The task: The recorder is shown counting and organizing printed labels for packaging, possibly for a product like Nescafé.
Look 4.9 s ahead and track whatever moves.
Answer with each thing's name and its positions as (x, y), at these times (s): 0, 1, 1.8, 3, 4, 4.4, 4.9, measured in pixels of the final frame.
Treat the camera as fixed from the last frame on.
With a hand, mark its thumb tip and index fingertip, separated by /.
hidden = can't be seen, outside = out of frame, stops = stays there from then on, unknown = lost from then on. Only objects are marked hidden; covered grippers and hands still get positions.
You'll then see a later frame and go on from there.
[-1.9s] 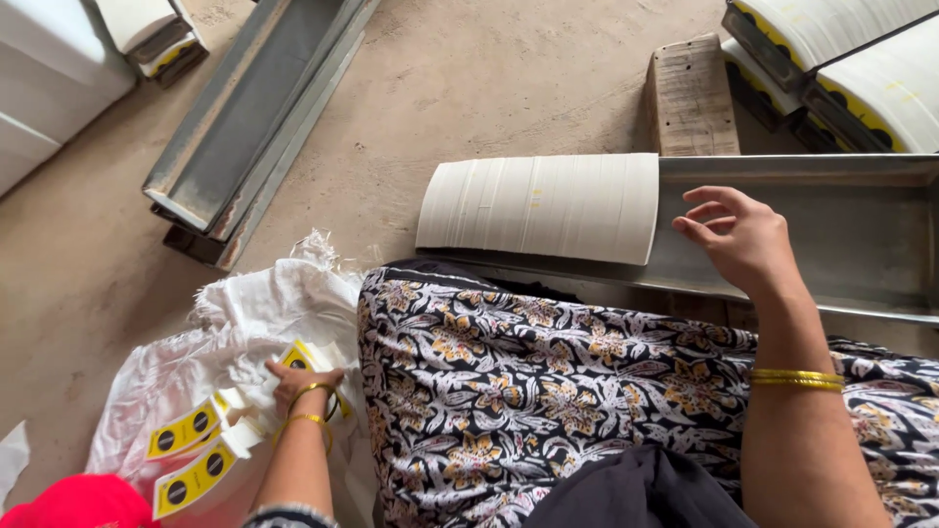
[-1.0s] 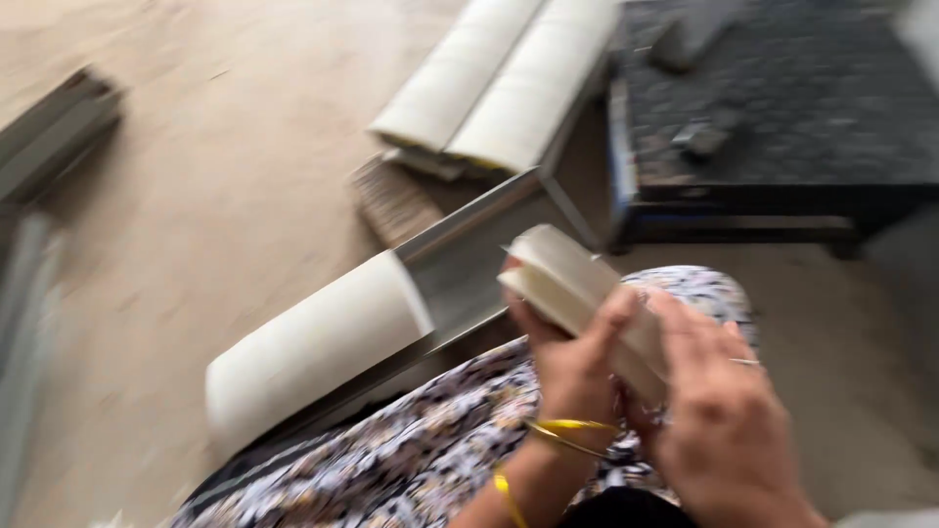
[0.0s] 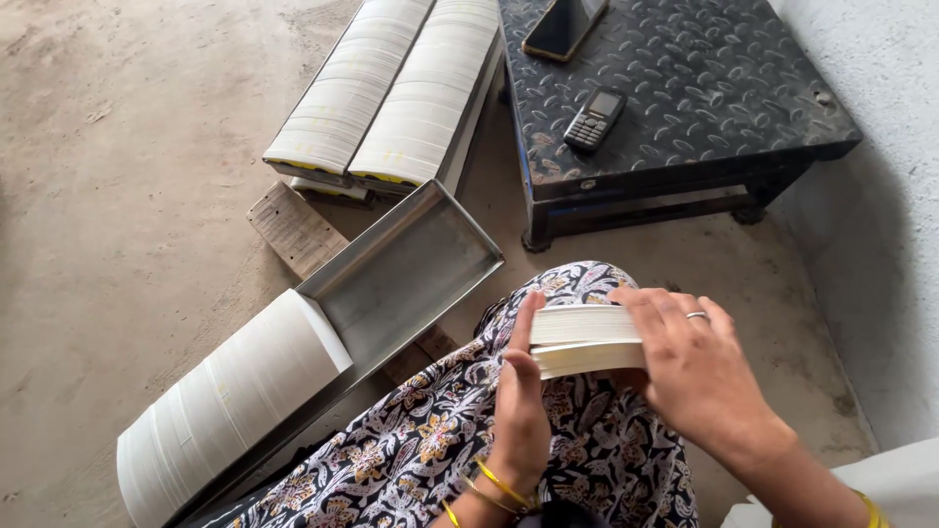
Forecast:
stack of yellow and white labels: (594, 339) (633, 317) (626, 318) (598, 319) (651, 316) (626, 316) (615, 317)
left hand: (485, 349)/(507, 293) (624, 360)/(617, 257) (599, 340)/(615, 249) (526, 352)/(519, 294) (603, 339)/(612, 258) (609, 338)/(624, 256) (586, 335)/(608, 273)
right hand: (641, 360)/(621, 284) (760, 318)/(726, 272) (611, 363)/(650, 260) (644, 354)/(608, 270) (787, 292)/(710, 238) (669, 341)/(669, 238) (591, 349)/(630, 280)

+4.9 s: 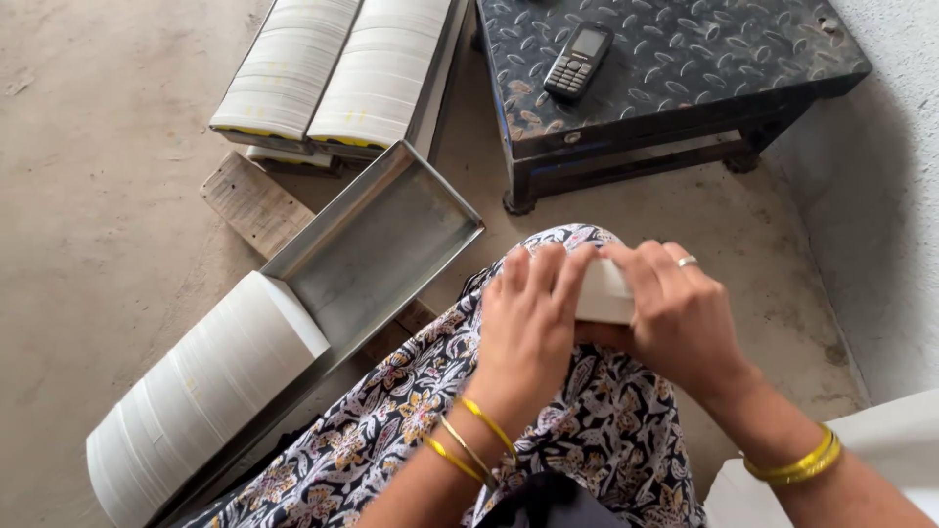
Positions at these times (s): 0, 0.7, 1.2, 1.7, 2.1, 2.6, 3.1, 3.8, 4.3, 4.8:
stack of yellow and white labels: (594, 290) (567, 302) (572, 298) (596, 271) (596, 295) (637, 302) (636, 318) (606, 305) (580, 306) (413, 283)
left hand: (565, 311)/(585, 242) (575, 346)/(506, 253) (467, 314)/(503, 259) (621, 290)/(582, 209) (585, 260)/(566, 208) (611, 336)/(648, 241) (594, 343)/(660, 255) (542, 332)/(567, 250) (536, 341)/(539, 267) (328, 309)/(276, 224)
right hand: (571, 325)/(610, 249) (561, 337)/(596, 257) (567, 340)/(593, 255) (582, 336)/(596, 265) (585, 333)/(629, 264) (697, 337)/(689, 230) (699, 379)/(685, 220) (589, 336)/(630, 270) (589, 347)/(620, 267) (419, 314)/(439, 261)

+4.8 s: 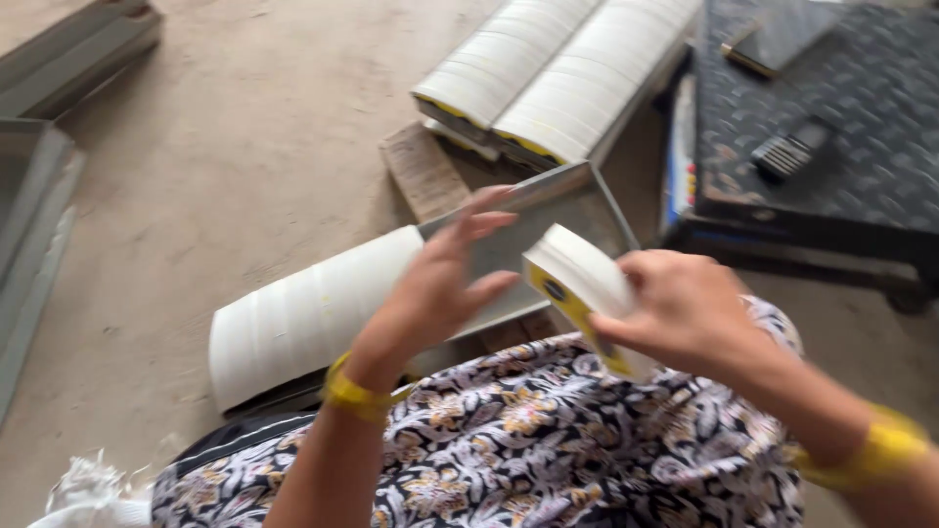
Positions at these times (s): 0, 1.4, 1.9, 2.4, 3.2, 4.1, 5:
stack of yellow and white labels: (587, 293) (435, 247) (436, 244) (443, 246) (445, 244) (446, 248) (434, 250)
left hand: (514, 290)/(504, 198) (446, 304)/(416, 254) (448, 304)/(435, 259) (461, 288)/(425, 244) (454, 297)/(439, 247) (450, 299)/(426, 244) (411, 318)/(415, 290)
right hand: (590, 324)/(615, 280) (445, 227)/(442, 214) (445, 226)/(441, 216) (451, 238)/(444, 212) (461, 263)/(447, 213) (465, 266)/(449, 218) (457, 263)/(443, 223)

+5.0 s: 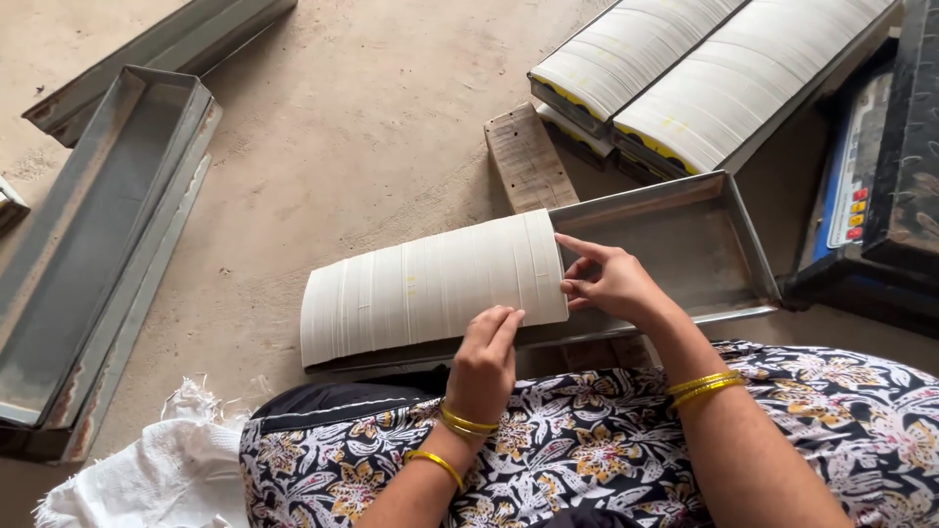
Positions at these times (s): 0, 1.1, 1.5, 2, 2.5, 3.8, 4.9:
stack of yellow and white labels: (544, 267) (546, 269) (538, 266) (522, 274) (522, 274) hidden hidden
stack of yellow and white labels: hidden hidden hidden outside outside (373, 421) outside
left hand: (506, 338)/(517, 309) (567, 340)/(520, 270) (533, 326)/(519, 274) outside outside (390, 460)/(413, 413) outside/(929, 409)
right hand: (564, 284)/(555, 237) (568, 291)/(560, 236) (563, 286)/(552, 235) (560, 288)/(557, 247) (587, 290)/(590, 254) outside/(457, 406) outside

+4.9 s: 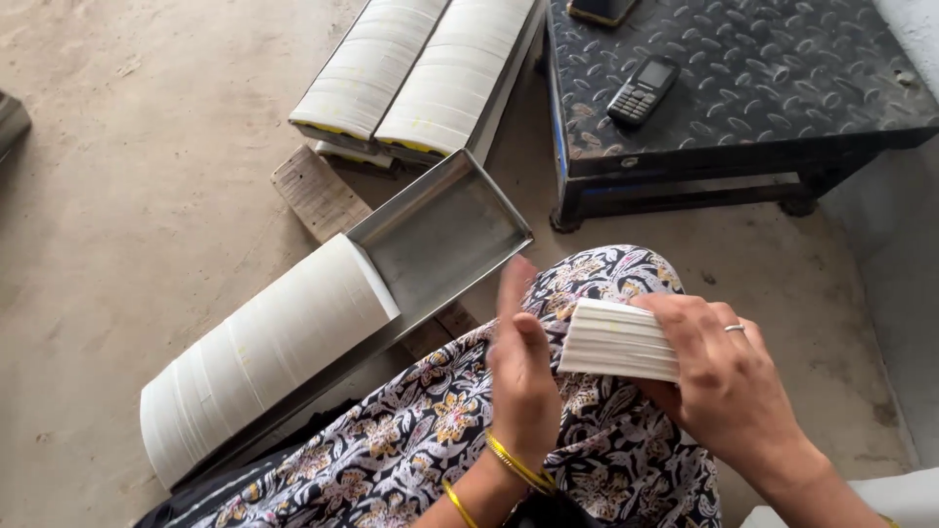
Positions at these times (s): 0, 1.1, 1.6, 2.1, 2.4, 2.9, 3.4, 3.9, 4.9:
stack of yellow and white labels: (628, 340) (643, 316) (634, 320) (635, 323) (644, 321) (662, 311) (667, 310) (676, 323) (650, 314)
left hand: (605, 359)/(587, 270) (630, 350)/(653, 263) (591, 315)/(596, 241) (536, 343)/(537, 277) (574, 362)/(563, 290) (716, 322)/(671, 234) (690, 318)/(648, 242) (612, 337)/(648, 268) (602, 318)/(629, 256)
right hand: (629, 369)/(642, 295) (665, 368)/(698, 250) (635, 354)/(665, 271) (635, 357)/(655, 277) (632, 358)/(660, 277) (650, 347)/(669, 281) (645, 355)/(686, 279) (880, 306)/(816, 251) (620, 352)/(674, 280)

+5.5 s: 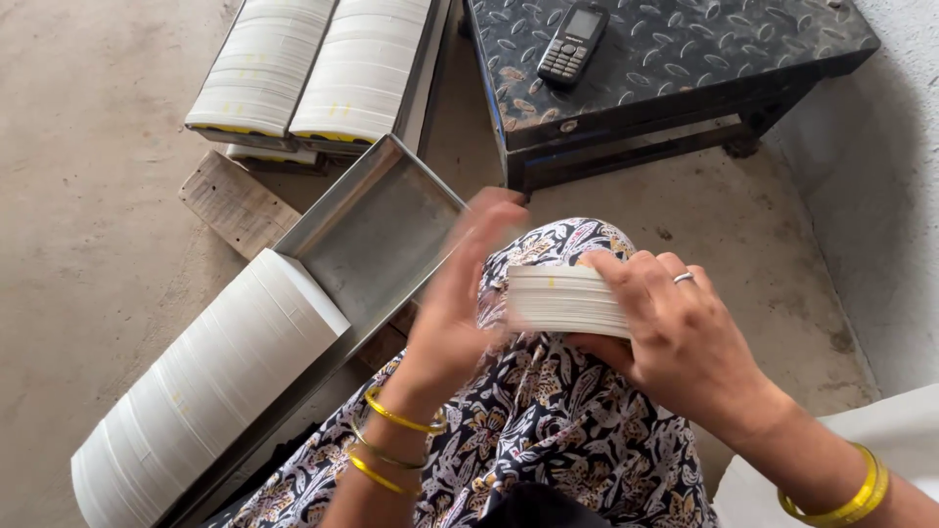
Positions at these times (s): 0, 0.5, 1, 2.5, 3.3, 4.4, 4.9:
stack of yellow and white labels: (578, 299) (582, 307) (564, 310) (323, 255) (317, 250) (322, 259) (322, 259)
left hand: (479, 267)/(485, 200) (437, 269)/(508, 206) (504, 337)/(536, 276) (326, 313)/(282, 271) (342, 291)/(293, 244) outside outside
right hand: (576, 339)/(597, 252) (575, 343)/(605, 254) (582, 349)/(584, 266) (288, 233)/(308, 213) (312, 245)/(298, 207) (327, 241)/(339, 191) (335, 240)/(346, 193)

